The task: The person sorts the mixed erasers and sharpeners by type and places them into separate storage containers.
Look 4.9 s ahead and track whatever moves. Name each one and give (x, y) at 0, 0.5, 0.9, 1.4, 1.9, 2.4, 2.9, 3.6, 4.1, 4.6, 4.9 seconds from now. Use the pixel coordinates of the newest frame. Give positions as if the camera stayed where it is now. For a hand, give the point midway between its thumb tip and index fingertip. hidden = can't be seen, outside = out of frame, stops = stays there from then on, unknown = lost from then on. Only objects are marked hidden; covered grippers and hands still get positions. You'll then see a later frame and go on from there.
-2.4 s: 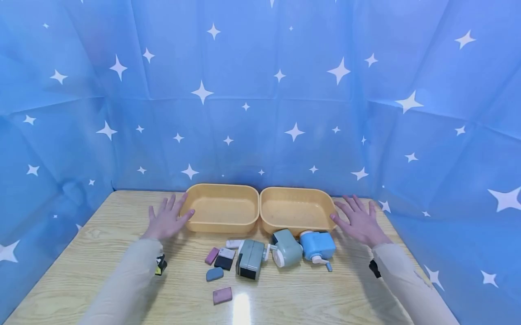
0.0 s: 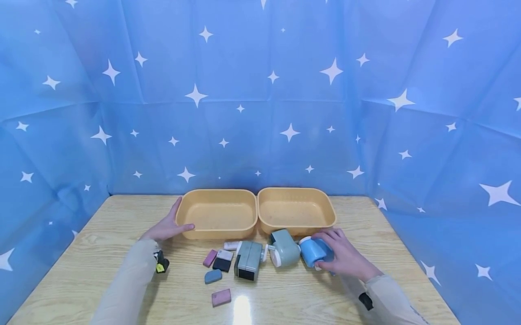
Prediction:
blue hand-crank pencil sharpener: (316, 251) (317, 251) (318, 250) (318, 251) (318, 248) (315, 236) (315, 230) (316, 219) (315, 210) (314, 202) (308, 200)
right hand: (320, 252) (319, 251) (324, 247) (324, 248) (325, 244) (323, 234) (324, 228) (325, 218) (325, 208) (323, 200) (317, 198)

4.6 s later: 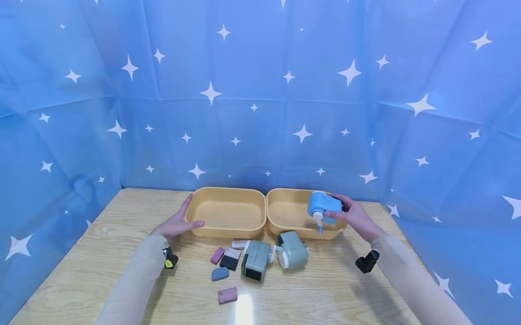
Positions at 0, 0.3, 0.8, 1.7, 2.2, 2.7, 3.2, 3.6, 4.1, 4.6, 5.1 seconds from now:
blue hand-crank pencil sharpener: (325, 205) (319, 203) (307, 198) (290, 198) (285, 202) (284, 205) stops
right hand: (334, 204) (328, 201) (316, 197) (297, 195) (291, 198) (290, 202) (294, 200) (299, 196) (299, 199) (303, 212) (301, 235)

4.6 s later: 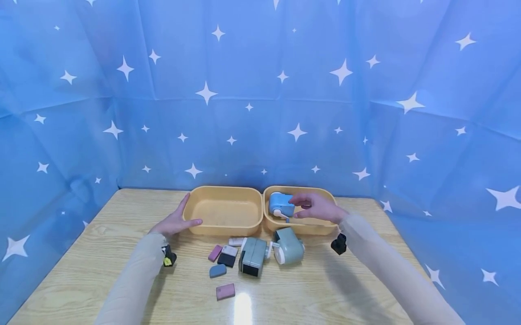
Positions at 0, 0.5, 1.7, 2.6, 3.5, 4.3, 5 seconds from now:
rounded gray-green pencil sharpener: (289, 246) (289, 246) (288, 247) (288, 248) (292, 248) (299, 237) (306, 231)
right hand: (298, 208) (296, 231) (294, 243) (294, 247) (299, 247) (308, 236) (315, 230)

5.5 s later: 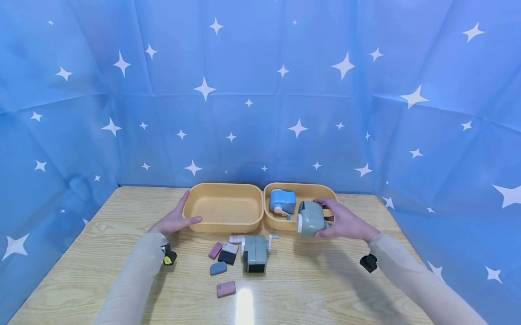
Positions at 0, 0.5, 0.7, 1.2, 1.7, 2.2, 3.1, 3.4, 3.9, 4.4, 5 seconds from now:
rounded gray-green pencil sharpener: (312, 218) (312, 208) (311, 205) (310, 203) (307, 206) stops
right hand: (321, 218) (320, 207) (319, 205) (319, 203) (315, 206) (312, 206) (317, 200) (314, 201) (306, 210) (296, 222) (286, 232)

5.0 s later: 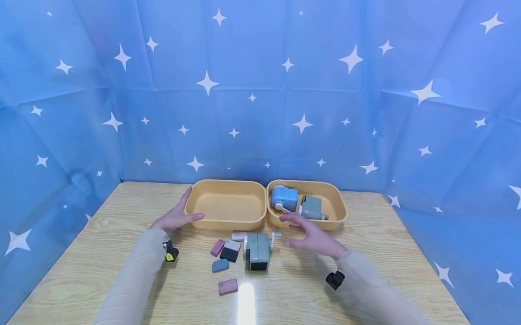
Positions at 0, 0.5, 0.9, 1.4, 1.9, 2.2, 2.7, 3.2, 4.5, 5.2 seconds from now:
gray-green pencil sharpener with black drawer: (258, 251) (258, 251) (258, 251) (258, 251) (258, 251) (259, 251) (259, 251) (258, 251) (269, 240) (288, 228)
right hand: (289, 231) (280, 241) (273, 241) (271, 243) (269, 244) (268, 245) (267, 246) (268, 248) (279, 238) (298, 227)

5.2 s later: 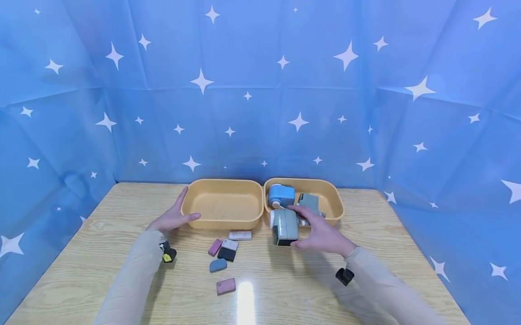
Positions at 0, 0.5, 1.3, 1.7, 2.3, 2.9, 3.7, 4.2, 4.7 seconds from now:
gray-green pencil sharpener with black drawer: (285, 227) (301, 217) (322, 207) (329, 201) (330, 197) (324, 194) stops
right hand: (295, 225) (311, 216) (332, 205) (340, 199) (343, 195) (334, 187) (316, 198) (298, 208) (282, 222)

